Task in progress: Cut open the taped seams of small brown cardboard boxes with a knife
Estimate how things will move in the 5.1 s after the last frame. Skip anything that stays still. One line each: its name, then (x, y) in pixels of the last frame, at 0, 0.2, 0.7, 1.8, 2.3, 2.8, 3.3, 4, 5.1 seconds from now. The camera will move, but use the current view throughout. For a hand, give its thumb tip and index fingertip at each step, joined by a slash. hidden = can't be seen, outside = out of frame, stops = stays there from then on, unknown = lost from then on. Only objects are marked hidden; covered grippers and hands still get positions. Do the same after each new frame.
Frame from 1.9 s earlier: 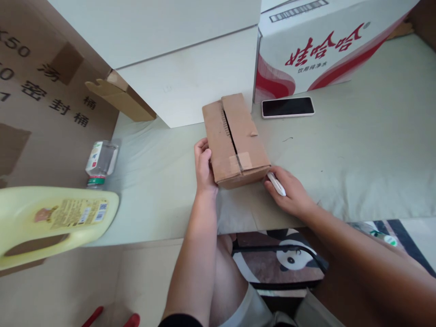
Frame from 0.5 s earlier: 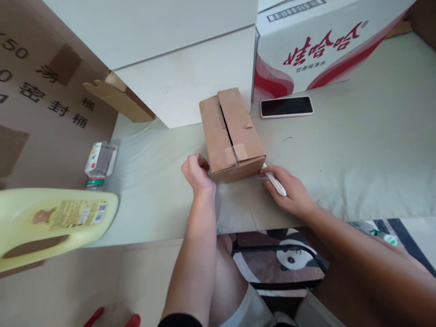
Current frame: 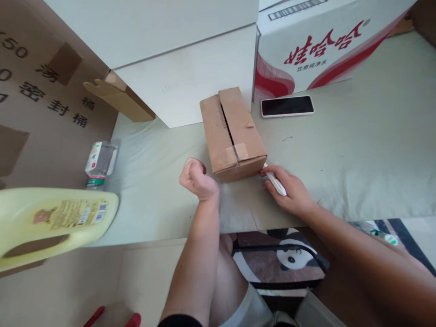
left hand: (195, 164)/(200, 180) (197, 163)/(200, 180) (201, 162)/(204, 180) (207, 158)/(204, 176) stops

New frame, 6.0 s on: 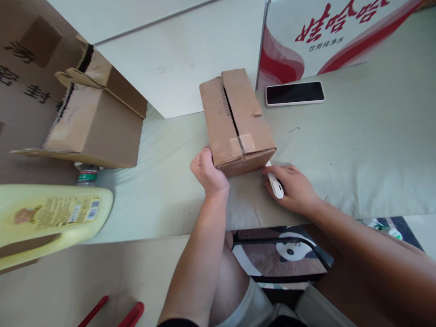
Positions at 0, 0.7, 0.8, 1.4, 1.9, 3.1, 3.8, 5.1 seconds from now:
white utility knife: (275, 183) (275, 183) (274, 183) (275, 183) (274, 184) (273, 184) (272, 182) (316, 179)
left hand: (207, 150)/(203, 168) (208, 150)/(204, 168) (208, 150)/(204, 168) (209, 149)/(204, 168) (208, 148)/(203, 169) (207, 145)/(204, 168) (207, 144)/(205, 166) (193, 153)/(193, 170)
right hand: (267, 182)/(261, 175) (268, 182)/(262, 175) (267, 182)/(262, 175) (267, 183)/(261, 176) (268, 183)/(261, 175) (271, 186)/(261, 177) (272, 188)/(261, 177) (304, 179)/(296, 180)

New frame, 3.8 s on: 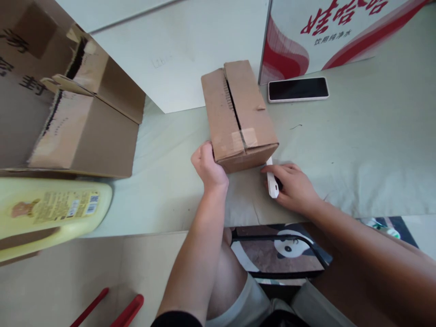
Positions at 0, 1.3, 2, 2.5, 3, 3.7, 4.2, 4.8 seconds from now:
white utility knife: (272, 180) (318, 177) (339, 163) (326, 165) stops
left hand: (207, 139)/(205, 162) (192, 148)/(192, 166) (187, 142)/(189, 163) (183, 141)/(185, 162) (184, 144)/(187, 163) (191, 139)/(193, 148) (208, 132)/(208, 144) (206, 130)/(206, 146)
right hand: (272, 185)/(261, 174) (305, 177)/(297, 178) (321, 156)/(320, 160) (327, 145)/(314, 166) (321, 150)/(313, 165) stops

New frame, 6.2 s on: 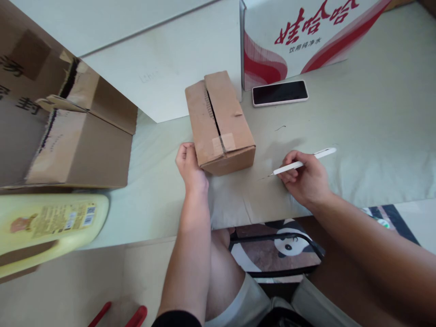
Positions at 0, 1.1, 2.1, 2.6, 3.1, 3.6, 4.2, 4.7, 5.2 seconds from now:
white utility knife: (302, 163) (296, 166) (293, 168) (294, 167) (293, 169) (292, 169) (290, 171) (287, 174) (287, 173)
left hand: (193, 141)/(195, 154) (197, 141)/(199, 153) (198, 141)/(199, 153) (198, 142)/(200, 153) (198, 143)/(200, 153) (199, 142)/(201, 153) (202, 141)/(202, 152) stops
right hand: (290, 154)/(290, 165) (281, 156)/(282, 170) (278, 160)/(278, 173) (278, 161)/(279, 174) (278, 163)/(278, 174) (275, 163)/(276, 175) (275, 166)/(274, 176) (270, 171)/(270, 179) (269, 171)/(270, 180)

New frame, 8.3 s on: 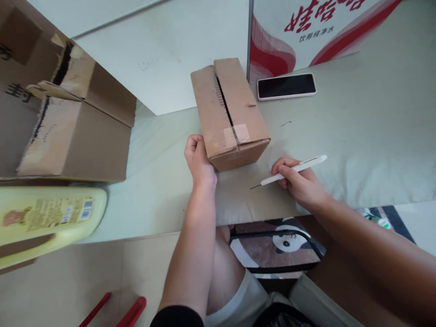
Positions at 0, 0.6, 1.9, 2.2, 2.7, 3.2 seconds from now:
small brown taped cardboard box: (229, 114) (229, 114) (230, 114) (232, 114) (214, 112) (224, 111)
left hand: (204, 135)/(202, 147) (203, 135)/(200, 148) (195, 131)/(199, 130) (206, 151)/(198, 116) (187, 144)/(190, 133) (191, 143)/(196, 122)

